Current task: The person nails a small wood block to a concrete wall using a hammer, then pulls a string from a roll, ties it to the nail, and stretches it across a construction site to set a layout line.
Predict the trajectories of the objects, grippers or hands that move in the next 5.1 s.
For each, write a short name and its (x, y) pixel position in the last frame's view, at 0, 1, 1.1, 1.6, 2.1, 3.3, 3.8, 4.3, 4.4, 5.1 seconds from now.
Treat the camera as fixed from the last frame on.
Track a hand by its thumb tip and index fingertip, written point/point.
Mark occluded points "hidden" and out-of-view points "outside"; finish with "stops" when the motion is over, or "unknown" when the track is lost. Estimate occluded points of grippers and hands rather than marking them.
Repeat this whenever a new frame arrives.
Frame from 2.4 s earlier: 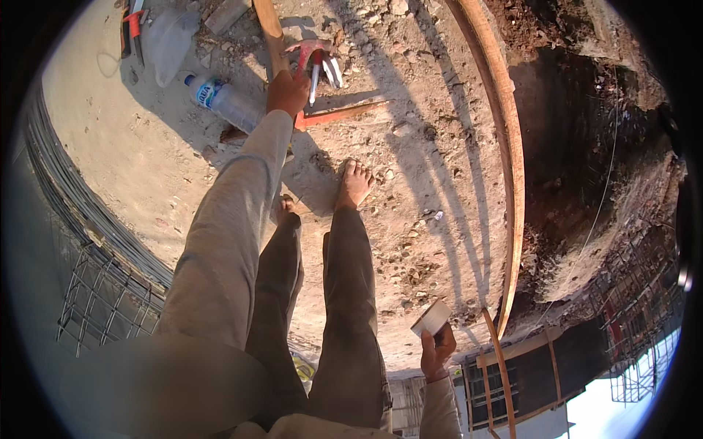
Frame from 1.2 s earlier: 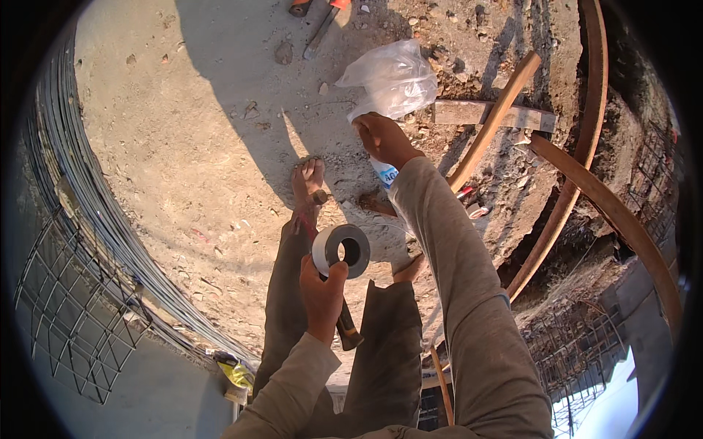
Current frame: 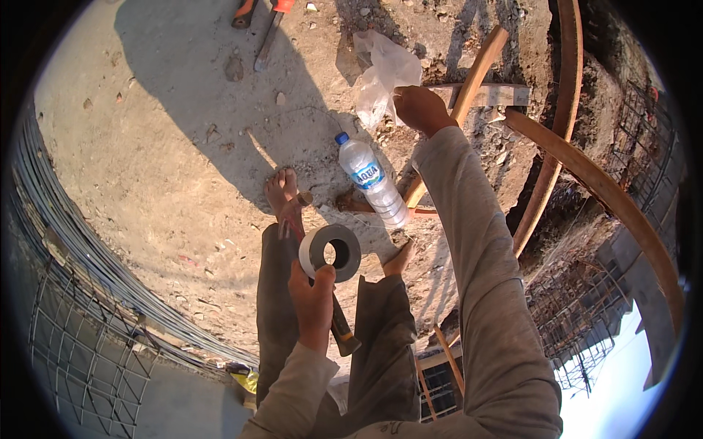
red claw hammer: (316, 280) (323, 277) (321, 275) (319, 275) (319, 276) (319, 273) (321, 273) (328, 275) (329, 274) (442, 390)
spool of white string: (331, 254) (329, 245) (328, 244) (328, 245) (326, 246) (324, 246) (325, 245) (333, 246) (332, 249) (446, 386)
clear plastic bag of nails: (384, 77) (382, 87) (372, 92) (372, 93) (373, 86) (343, 71) (347, 75) (365, 93) stops
metal nail: hidden hidden hidden hidden hidden hidden hidden (402, 149) (403, 191) (434, 392)
left hand: (327, 267)/(324, 259) (323, 258)/(323, 252) (323, 257)/(323, 251) (323, 258)/(322, 253) (322, 259)/(322, 252) (318, 259)/(319, 249) (318, 258)/(318, 248) (325, 260)/(326, 249) (320, 257)/(326, 250) (444, 398)/(449, 373)
right hand: (400, 98)/(400, 99) (410, 107)/(416, 99) (397, 125)/(402, 114) (400, 61)/(402, 64) (425, 58)/(432, 61) (340, 73)/(342, 64) (339, 80)/(341, 74) (422, 145)/(408, 139) (418, 184)/(406, 183) (436, 395)/(434, 396)

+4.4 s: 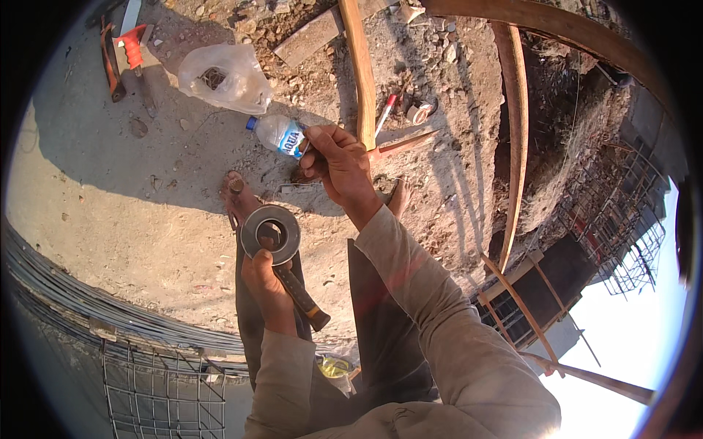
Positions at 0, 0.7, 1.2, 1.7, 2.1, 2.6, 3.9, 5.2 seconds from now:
red claw hammer: (277, 261) (448, 357) (524, 391) (527, 389) (517, 383) (519, 356) (525, 296) (555, 281)
spool of white string: (270, 235) (456, 350) (522, 386) (512, 398) (501, 392) (509, 364) (566, 300) (615, 217)
metal nail: (306, 147) (460, 351) (514, 373) hidden hidden hidden hidden hidden
left hand: (256, 249)/(269, 237) (452, 367)/(455, 334) (520, 399)/(526, 381) (512, 416)/(509, 386) (512, 399)/(502, 382) (519, 365)/(513, 358) (575, 301)/(567, 291) (621, 220)/(618, 212)
right hand: (317, 131)/(309, 136) (466, 352)/(463, 355) (511, 376)/(517, 368) (506, 413)/(509, 409) (501, 412)/(502, 410) (515, 384)/(516, 382) (526, 309)/(524, 307) (556, 284)/(553, 285)

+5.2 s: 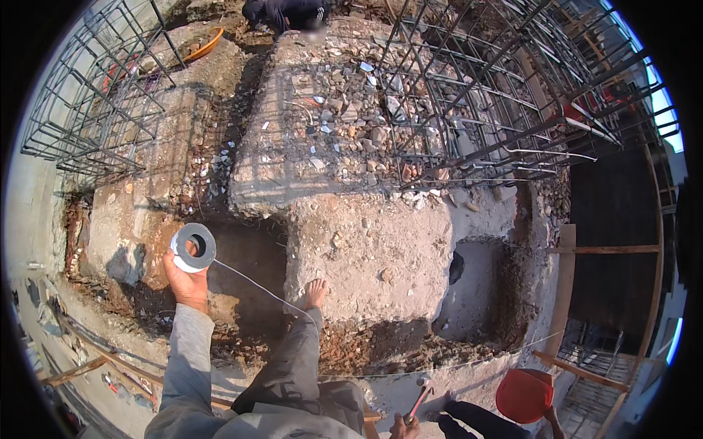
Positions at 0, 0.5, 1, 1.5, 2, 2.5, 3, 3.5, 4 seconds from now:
red claw hammer: (415, 406) (435, 353) (422, 195) (392, 87) (360, 30) outside (370, 13) (367, 8) (373, 11)
spool of white string: (193, 247) (112, 180) (122, 129) (168, 29) outside outside outside outside outside
left hand: (165, 249)/(179, 233) (85, 197)/(98, 177) (100, 134)/(108, 123) (149, 28)/(159, 29) outside outside outside outside outside
right hand: (400, 419)/(400, 421) (422, 360)/(426, 362) (418, 212)/(427, 214) (386, 98)/(396, 101) (352, 35)/(357, 37) (357, 1)/(359, 4) (358, 14)/(360, 16) stops

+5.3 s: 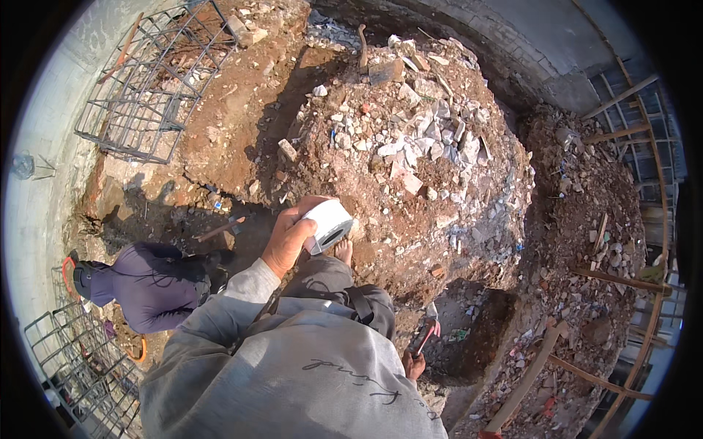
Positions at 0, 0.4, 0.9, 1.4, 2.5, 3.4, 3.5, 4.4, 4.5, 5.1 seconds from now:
red claw hammer: (424, 341) (443, 281) (464, 122) (377, 115) (342, 42) (361, 60) (356, 57) (401, 52) (407, 54) (323, 47)
spool of white string: (327, 226) (280, 104) (229, 52) (232, 67) outside (325, 3) (339, 10) (391, 26) (387, 18) outside
wooden-handled hoe: (364, 53) (364, 53) (364, 53) (364, 53) (364, 53) (358, 64) (355, 62) (398, 56) (412, 58) (409, 60)
left hand: (309, 229)/(328, 211) (265, 96)/(278, 94) (216, 43)/(221, 44) (226, 63)/(235, 62) outside outside/(331, 2) (340, 7)/(341, 10) (390, 24)/(391, 27) (385, 15)/(387, 19) outside
right hand: (407, 353)/(410, 356) (435, 294)/(440, 300) (458, 131)/(463, 137) (366, 119)/(367, 123) (332, 44)/(334, 47) (353, 60)/(360, 60) (351, 59)/(358, 59) (395, 50)/(399, 50) (395, 52)/(398, 53) (315, 43)/(317, 45)

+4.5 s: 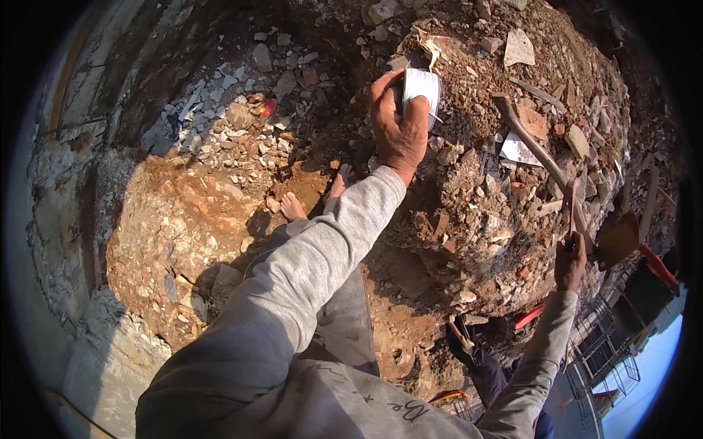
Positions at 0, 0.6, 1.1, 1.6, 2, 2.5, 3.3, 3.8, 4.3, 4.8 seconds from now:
red claw hammer: (571, 219) (401, 276) (469, 217) (467, 176) (184, 122) (120, 65) hidden hidden hidden hidden
spool of white string: (420, 97) (79, 255) (97, 154) (166, 68) (151, 140) (125, 73) (91, 49) hidden hidden hidden
metal nail: hidden hidden hidden hidden hidden hidden (104, 24) hidden (88, 33) (80, 47)
wooden-handled hoe: (558, 176) (545, 166) (545, 166) (545, 166) (545, 166) hidden hidden hidden hidden hidden
left hand: (412, 99)/(401, 80) (74, 261)/(72, 251) (89, 158)/(89, 150) (158, 80)/(164, 73) (152, 147)/(152, 144) (127, 74)/(122, 74) (82, 55)/(89, 54) unknown
right hand: (559, 244)/(563, 239) (390, 293)/(395, 288) (452, 224)/(458, 221) (449, 159)/(459, 153) (178, 146)/(183, 132) (125, 80)/(120, 73) (106, 25)/(106, 16) unknown

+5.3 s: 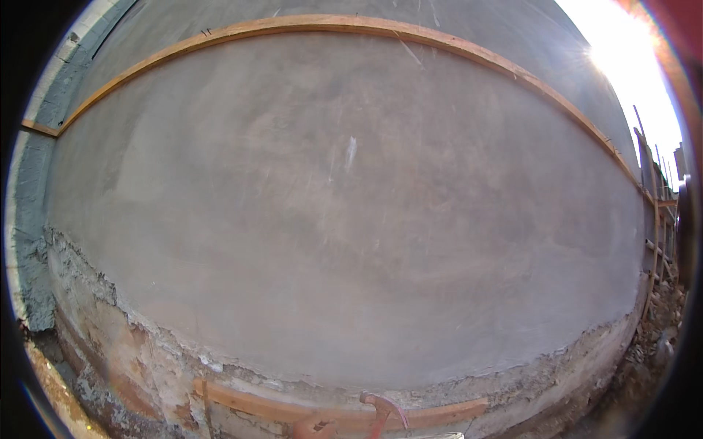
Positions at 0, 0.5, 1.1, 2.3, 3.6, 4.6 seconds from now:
red claw hammer: outside outside (370, 431) (351, 420) (369, 425) hidden
metal nail: (321, 409) (303, 372) (319, 402) (319, 405) (315, 404) hidden
left hand: (328, 421)/(329, 418) (306, 381)/(304, 379) (318, 403)/(317, 400) (320, 407)/(317, 404) (311, 405)/(313, 398) unknown
right hand: outside outside outside/(376, 431) outside/(361, 412) outside/(375, 426) unknown

